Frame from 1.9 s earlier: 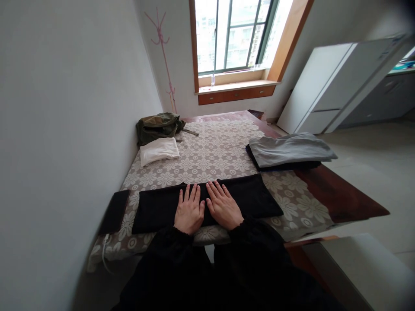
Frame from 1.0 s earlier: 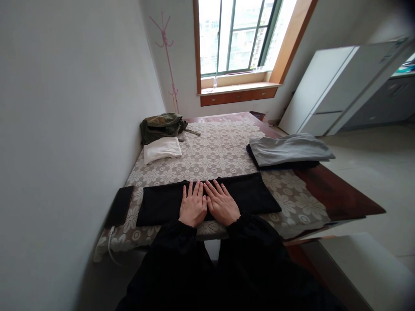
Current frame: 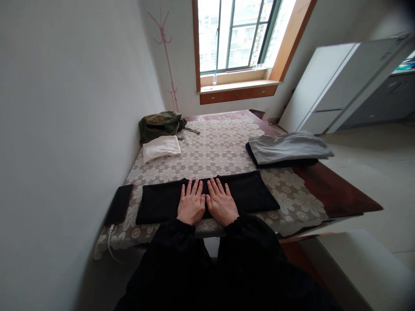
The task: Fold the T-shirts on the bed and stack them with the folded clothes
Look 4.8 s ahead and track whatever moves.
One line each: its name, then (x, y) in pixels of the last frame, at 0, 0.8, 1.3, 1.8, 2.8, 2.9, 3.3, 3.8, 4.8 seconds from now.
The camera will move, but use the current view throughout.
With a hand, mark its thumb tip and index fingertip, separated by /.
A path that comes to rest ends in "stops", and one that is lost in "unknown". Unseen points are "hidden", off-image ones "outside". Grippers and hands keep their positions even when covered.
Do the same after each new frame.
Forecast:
right hand: (209, 196)/(208, 182) (208, 202)/(205, 187) (209, 212)/(207, 195) (215, 230)/(208, 209) (216, 233)/(207, 216) (216, 232)/(208, 216) (215, 234)/(209, 219) (214, 233)/(209, 219) (218, 184)/(213, 178)

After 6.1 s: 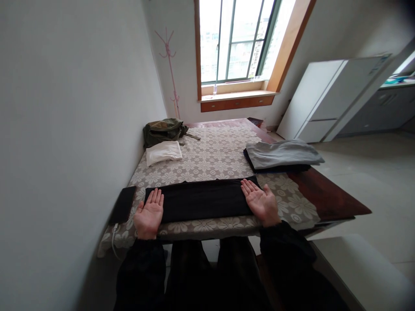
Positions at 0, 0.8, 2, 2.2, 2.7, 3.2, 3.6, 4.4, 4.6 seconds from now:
left hand: (145, 201)/(151, 189) (148, 199)/(150, 189) (150, 199)/(150, 189) (148, 198)/(148, 189) (159, 191)/(157, 183) (197, 199)/(196, 187) (164, 197)/(164, 188) (146, 216)/(142, 209) (146, 211)/(143, 206)
right hand: (265, 185)/(253, 177) (262, 183)/(254, 177) (260, 184)/(254, 176) (260, 184)/(255, 176) (243, 182)/(246, 170) (216, 198)/(214, 184) (240, 193)/(240, 181) (242, 194)/(240, 185) (242, 195)/(240, 186)

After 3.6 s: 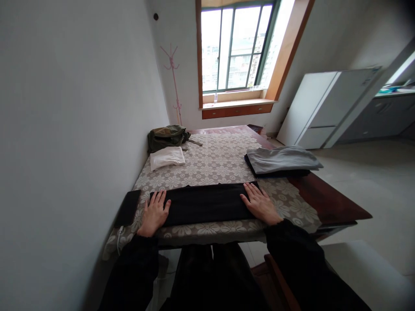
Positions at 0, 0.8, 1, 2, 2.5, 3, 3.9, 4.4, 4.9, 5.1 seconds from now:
black T-shirt: (207, 204) (207, 204) (207, 204) (200, 203) (207, 202) (222, 199) stops
left hand: (167, 200)/(167, 192) (150, 219)/(146, 212) (150, 214)/(147, 210) (146, 205)/(146, 194) (172, 192)/(159, 177) (235, 250)/(240, 244) (220, 247)/(222, 246) (223, 249)/(219, 255) (226, 251)/(222, 255) (226, 252)/(223, 256)
right hand: (241, 197)/(241, 185) (243, 198)/(242, 189) (243, 199)/(241, 190) (254, 205)/(246, 200) (224, 205)/(218, 195) (218, 206)/(214, 195) (233, 194)/(228, 187) (242, 195)/(235, 189) (247, 197)/(241, 193) (247, 196)/(242, 193)

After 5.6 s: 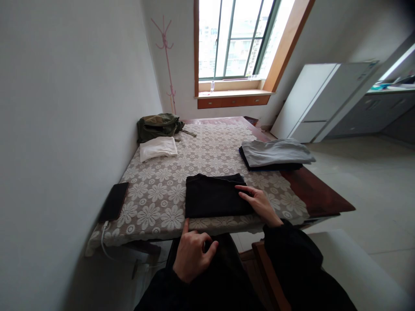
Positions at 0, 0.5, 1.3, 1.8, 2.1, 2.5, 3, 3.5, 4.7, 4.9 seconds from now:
left hand: (216, 243)/(213, 249) (216, 234)/(213, 244) (203, 190)/(205, 179) (205, 192)/(203, 178) (205, 193)/(204, 180) (206, 193)/(204, 180) (203, 196)/(205, 182) (202, 194)/(203, 181) (193, 217)/(195, 220) (192, 216)/(194, 220)
right hand: (239, 193)/(235, 187) (239, 195)/(234, 189) (240, 195)/(237, 184) (240, 195)/(238, 182) (240, 196)/(239, 182) (230, 195)/(222, 184) (198, 196)/(199, 181) (218, 194)/(218, 180) (196, 218)/(197, 218) (196, 218)/(197, 219)

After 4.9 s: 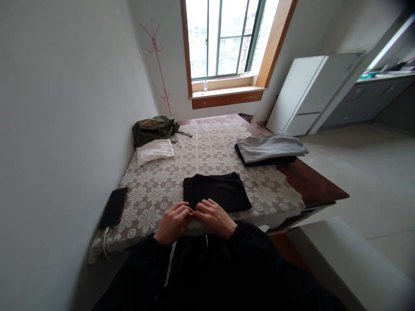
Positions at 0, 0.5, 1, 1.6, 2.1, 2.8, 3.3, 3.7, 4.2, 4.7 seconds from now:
left hand: (191, 216)/(193, 219) (186, 218)/(187, 222) (186, 219)/(187, 222) (193, 216)/(194, 217) (191, 216)/(191, 220) (185, 219)/(187, 221) (200, 219)/(200, 218) (199, 216)/(199, 217) (194, 216)/(195, 218) (188, 217)/(188, 219)
right hand: (195, 217)/(196, 219) (212, 214)/(211, 215) (239, 210)/(239, 214) (224, 220)/(221, 218) (214, 213)/(215, 215) (239, 208)/(237, 210) (211, 217)/(208, 214) (206, 214)/(208, 216) (222, 211)/(225, 215) (240, 209)/(235, 209)

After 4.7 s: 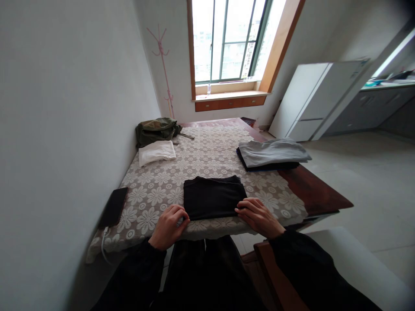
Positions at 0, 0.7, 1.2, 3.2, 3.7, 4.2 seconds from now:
black T-shirt: (215, 197) (215, 197) (215, 197) hidden (262, 129) (259, 129)
left hand: (188, 219)/(188, 221) (188, 198)/(184, 192) (193, 200)/(194, 194) (207, 205)/(212, 200) (208, 207)/(214, 203) (208, 206)/(214, 203)
right hand: (241, 214)/(236, 214) (196, 279)/(190, 269) (196, 278)/(190, 271) unknown

